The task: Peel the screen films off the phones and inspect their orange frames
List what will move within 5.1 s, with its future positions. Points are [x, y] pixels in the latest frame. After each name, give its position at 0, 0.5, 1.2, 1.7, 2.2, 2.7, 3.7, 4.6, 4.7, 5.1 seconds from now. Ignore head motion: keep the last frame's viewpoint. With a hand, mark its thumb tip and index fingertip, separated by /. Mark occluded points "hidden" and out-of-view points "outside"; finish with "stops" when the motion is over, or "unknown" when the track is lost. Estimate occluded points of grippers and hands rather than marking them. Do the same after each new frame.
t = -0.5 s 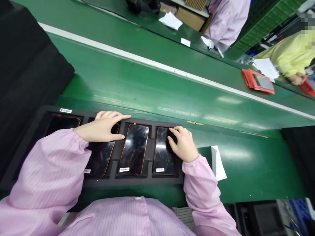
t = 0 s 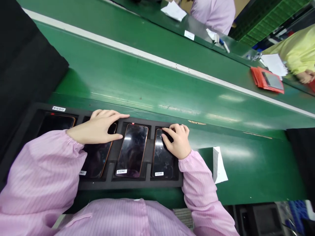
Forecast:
orange-framed smartphone: [132, 150] [132, 150] [132, 150] [132, 150] [132, 150] [132, 150] [115, 165] [124, 176] stops
orange-framed smartphone: [164, 154] [164, 154] [164, 154] [164, 154] [164, 154] [164, 154] [184, 174] [164, 179] stops
orange-framed smartphone: [98, 152] [98, 152] [98, 152] [98, 152] [98, 152] [98, 152] [98, 152] [103, 145] [100, 144] [98, 148]
clear screen film with red tab: [164, 154] [164, 153] [170, 153] [152, 155] [163, 157] [164, 157] hidden hidden hidden hidden
left hand: [123, 135]/[128, 117] [124, 134]/[128, 116] [123, 133]/[128, 117] [123, 133]/[128, 118] [121, 133]/[126, 118] [125, 132]/[126, 116] [113, 156]/[120, 135] [109, 150]/[103, 130] [103, 147]/[100, 129] [84, 143]/[94, 127]
right hand: [163, 134]/[162, 129] [171, 137]/[170, 137] [180, 135]/[179, 137] [154, 155]/[149, 159] [164, 143]/[164, 143] [171, 137]/[170, 128] [186, 158]/[183, 151] [156, 156]/[170, 142] [158, 155]/[171, 141] [160, 156]/[173, 140]

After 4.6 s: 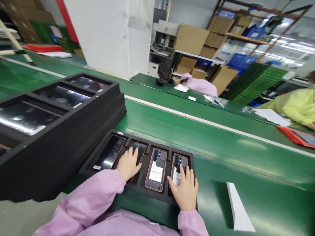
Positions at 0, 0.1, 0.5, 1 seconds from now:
left hand: [139, 163]/[137, 149] [137, 159]/[136, 148] [129, 154]/[133, 146] [122, 158]/[116, 145]
right hand: [170, 177]/[181, 166] [172, 176]/[182, 165] [173, 175]/[183, 165] [178, 173]/[191, 165]

